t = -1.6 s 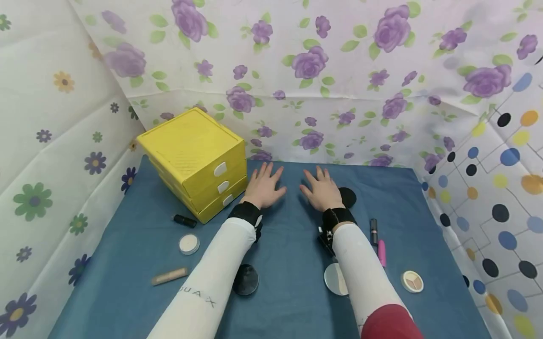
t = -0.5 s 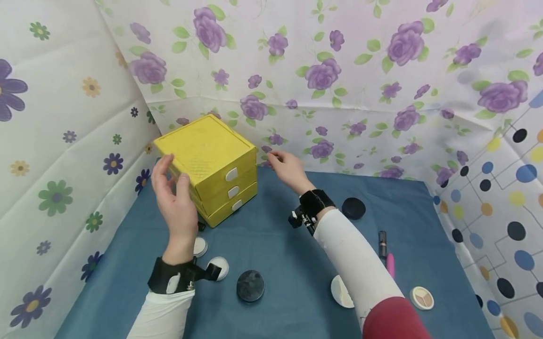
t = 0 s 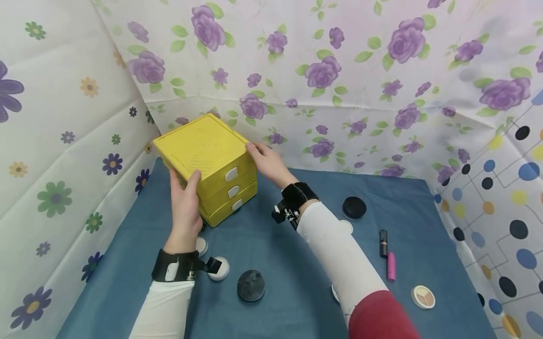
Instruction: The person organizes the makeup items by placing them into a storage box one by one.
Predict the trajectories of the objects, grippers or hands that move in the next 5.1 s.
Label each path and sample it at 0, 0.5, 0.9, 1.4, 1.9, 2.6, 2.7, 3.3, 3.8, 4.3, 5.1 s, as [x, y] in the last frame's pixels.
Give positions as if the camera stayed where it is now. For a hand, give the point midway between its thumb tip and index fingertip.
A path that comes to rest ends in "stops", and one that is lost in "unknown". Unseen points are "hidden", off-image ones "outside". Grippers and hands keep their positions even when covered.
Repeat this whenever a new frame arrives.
yellow storage box with drawers: [210, 169] [210, 169] [214, 171] [236, 174] [263, 173] [276, 167] stops
left hand: [182, 167] [182, 170] [184, 169] [202, 169] [228, 163] [242, 151] [242, 152] [244, 157] stops
right hand: [247, 143] [250, 149] [256, 154] [276, 169] [300, 176] [314, 178] [316, 182] [277, 187] [269, 182] [270, 187] [269, 196]

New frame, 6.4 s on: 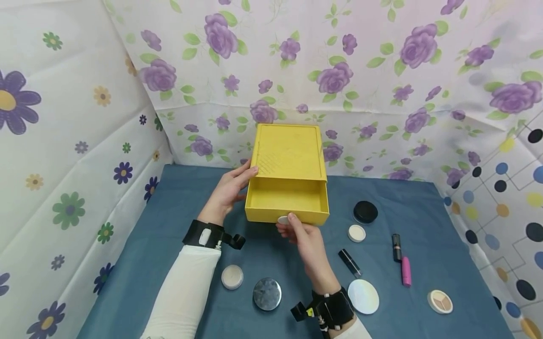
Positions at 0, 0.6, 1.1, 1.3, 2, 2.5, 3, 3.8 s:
right hand: [281, 218] [281, 225] [281, 225] [281, 226] [280, 231] [298, 232] [340, 225] [399, 251]

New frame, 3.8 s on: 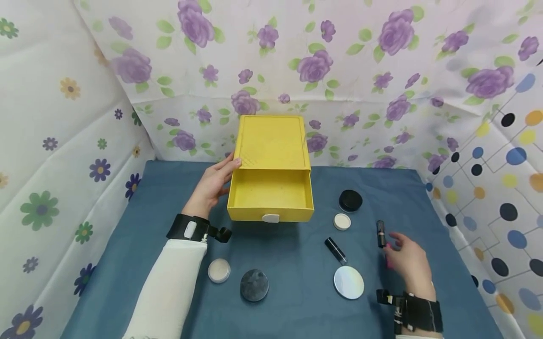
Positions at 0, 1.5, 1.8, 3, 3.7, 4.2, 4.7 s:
pink lipstick: [389, 258] [392, 256] [395, 245] [326, 201] [306, 188] [301, 187] [294, 185]
right hand: [382, 238] [389, 247] [391, 237] [324, 191] [303, 181] [299, 178] [291, 178]

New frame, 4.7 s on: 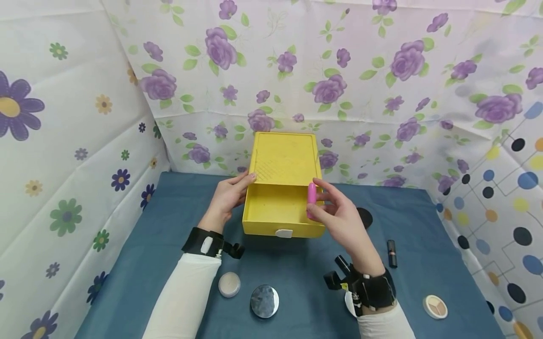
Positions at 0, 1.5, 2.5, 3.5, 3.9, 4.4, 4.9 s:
pink lipstick: [311, 200] [267, 204] [255, 206] [252, 212] stops
right hand: [306, 192] [261, 208] [249, 206] [245, 202] [246, 195] [251, 192] [278, 193]

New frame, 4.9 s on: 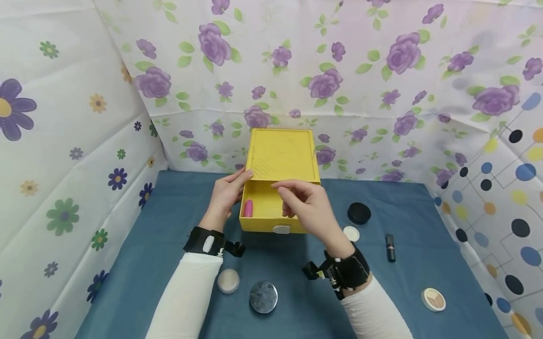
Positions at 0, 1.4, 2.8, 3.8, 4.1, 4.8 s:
right hand: [274, 189] [380, 229] [385, 238] [389, 240] stops

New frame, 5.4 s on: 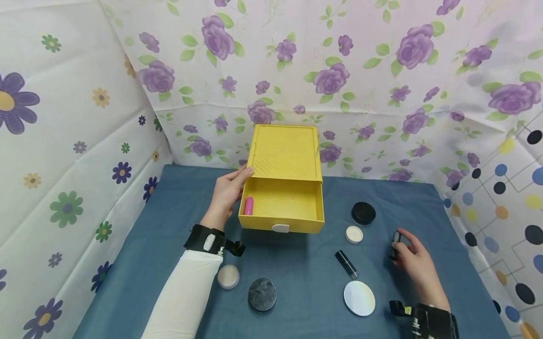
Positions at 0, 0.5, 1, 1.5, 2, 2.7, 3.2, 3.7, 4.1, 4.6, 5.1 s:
black lipstick: [395, 245] [386, 235] [374, 228] [366, 220] [352, 212] [327, 205] [315, 201] [303, 198] [297, 196] [281, 199] [268, 200]
right hand: [389, 232] [381, 221] [371, 215] [362, 207] [349, 198] [324, 192] [310, 188] [297, 186] [291, 185] [272, 192] [261, 197]

